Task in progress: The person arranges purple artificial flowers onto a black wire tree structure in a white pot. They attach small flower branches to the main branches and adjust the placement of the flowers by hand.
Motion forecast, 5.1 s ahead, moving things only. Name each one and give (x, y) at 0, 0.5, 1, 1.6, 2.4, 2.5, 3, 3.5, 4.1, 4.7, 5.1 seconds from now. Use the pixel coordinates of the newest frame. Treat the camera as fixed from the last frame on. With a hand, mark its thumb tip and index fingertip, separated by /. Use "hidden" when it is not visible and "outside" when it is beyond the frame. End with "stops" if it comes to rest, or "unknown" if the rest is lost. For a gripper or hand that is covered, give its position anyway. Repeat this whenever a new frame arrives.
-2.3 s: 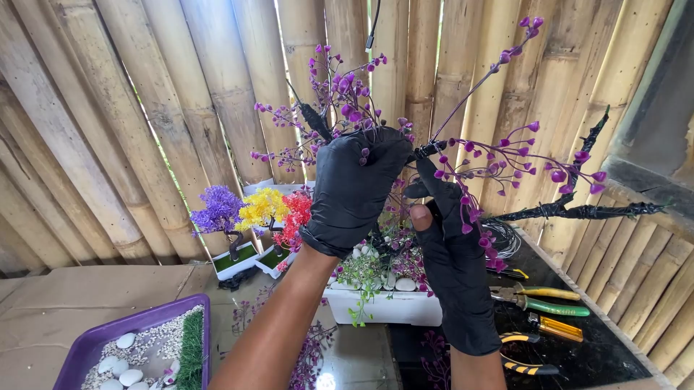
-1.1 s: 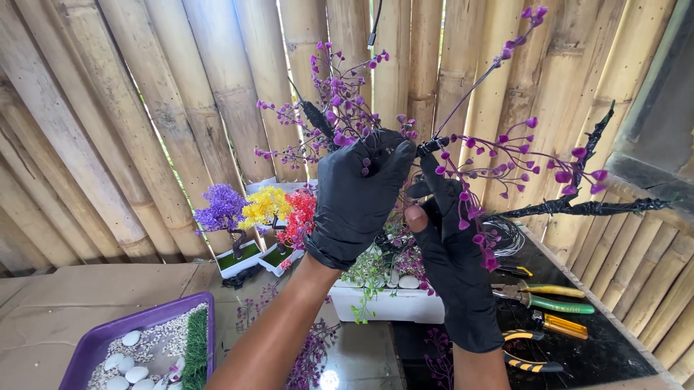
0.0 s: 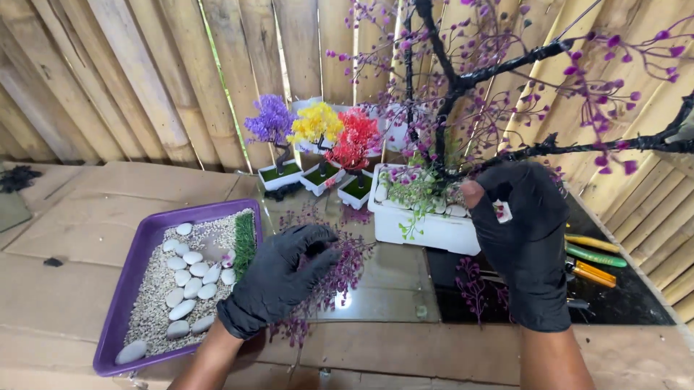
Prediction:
purple artificial flower sprig: hidden hidden hidden (331, 265) outside outside outside outside outside outside outside
left hand: (337, 250)/(340, 239) (304, 283)/(298, 275) (293, 260)/(289, 269) (301, 259)/(311, 259) (498, 223)/(493, 210) (506, 190)/(508, 162) (528, 111)/(525, 66) (531, 128)/(533, 67) (535, 135)/(532, 74) (533, 137)/(533, 76) (538, 133)/(536, 74)
right hand: (470, 179)/(483, 187) (349, 285)/(343, 267) (354, 283)/(353, 269) (345, 285)/(337, 253) (622, 241)/(600, 233) outside outside (542, 33)/(541, 18) (543, 31)/(542, 16) (535, 37)/(531, 12) (532, 39)/(525, 24)

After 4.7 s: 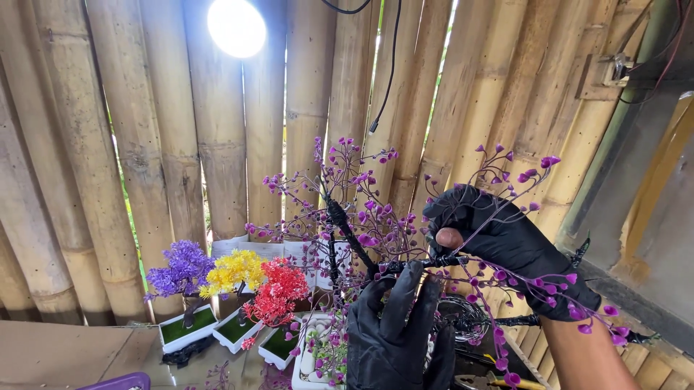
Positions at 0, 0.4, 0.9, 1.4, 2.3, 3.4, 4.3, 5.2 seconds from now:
purple artificial flower sprig: (481, 177) (468, 177) (457, 181) (451, 186) (433, 179) (423, 173) (410, 184) (431, 174)
right hand: (434, 237)/(427, 213) (432, 240)/(425, 220) (432, 237)/(435, 248) (432, 238)/(442, 255) (436, 236)/(434, 247) (436, 224)/(421, 221) (430, 224)/(426, 223) (432, 237)/(428, 238)

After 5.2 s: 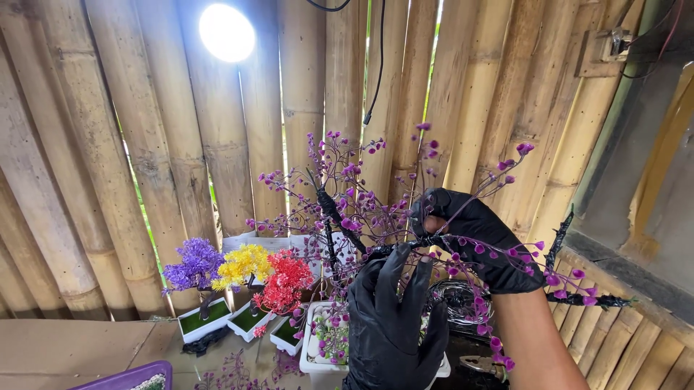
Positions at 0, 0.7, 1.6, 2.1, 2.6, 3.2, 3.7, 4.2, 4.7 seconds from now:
purple artificial flower sprig: (418, 160) (400, 178) (410, 159) (408, 164) (389, 176) (387, 176) (391, 176) (415, 172) (416, 167)
left hand: (440, 306)/(430, 259) (441, 304)/(429, 256) (440, 305)/(428, 258) (435, 288)/(425, 252) (431, 268)/(418, 250) (430, 260)/(419, 253) (427, 260)/(418, 254) (424, 260)/(417, 252) (420, 255)/(413, 253)
right hand: (422, 222)/(417, 223) (420, 227)/(420, 216) (417, 220)/(433, 215) (421, 221)/(435, 219) (423, 217)/(414, 216) (419, 225)/(413, 212) (418, 222)/(421, 226) (432, 239)/(427, 214) (432, 238)/(422, 218)

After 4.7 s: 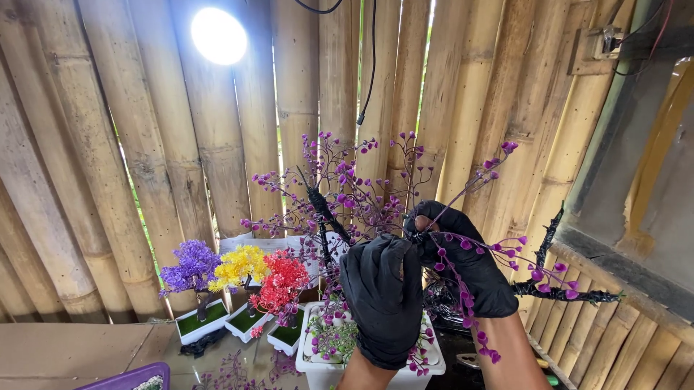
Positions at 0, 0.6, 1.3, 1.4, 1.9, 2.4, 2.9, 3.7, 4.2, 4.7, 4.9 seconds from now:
left hand: (412, 249)/(405, 248) (412, 249)/(405, 243) (418, 289)/(414, 270) (413, 305)/(410, 287) outside outside outside outside outside outside outside
right hand: (425, 234)/(416, 215) (423, 227)/(415, 220) (455, 212)/(443, 205) (470, 216)/(454, 203) (566, 333)/(563, 302) outside outside outside outside outside outside

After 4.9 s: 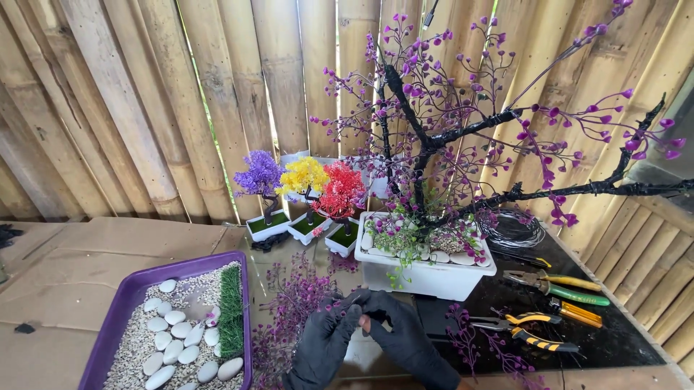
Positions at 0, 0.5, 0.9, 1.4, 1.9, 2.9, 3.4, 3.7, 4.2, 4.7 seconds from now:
purple artificial flower sprig: (338, 307) (338, 308) (334, 307) (329, 308) (331, 312) (337, 328) (325, 316) (326, 312) (345, 331) (324, 321)
left hand: (356, 309)/(363, 290) (355, 312)/(365, 294) (351, 308)/(356, 305) (347, 308)/(349, 303) (351, 314)/(351, 306) (357, 318)/(358, 319) (346, 310)/(346, 309) (349, 309)/(349, 304) (358, 319)/(362, 311) (350, 309)/(347, 302)
right hand: (358, 316)/(356, 302) (361, 314)/(354, 308) (367, 307)/(362, 312) (364, 310)/(359, 317) (361, 317)/(358, 311) (366, 319)/(369, 321) (370, 308)/(367, 307) (364, 312)/(362, 305) (368, 316)/(365, 313) (373, 304)/(373, 306)

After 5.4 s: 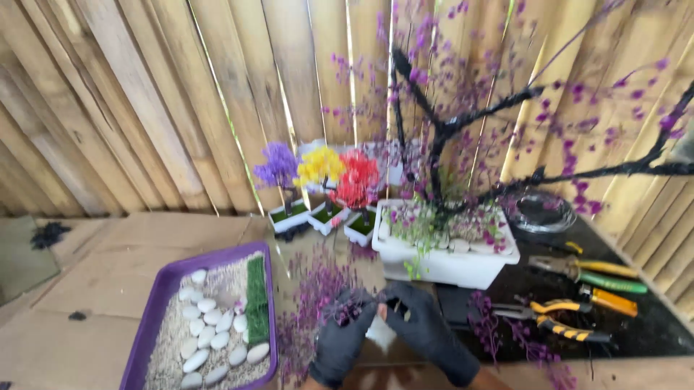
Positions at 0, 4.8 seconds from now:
purple artificial flower sprig: (349, 309) (407, 20)
left hand: (372, 301)/(374, 304) (441, 64)/(440, 70)

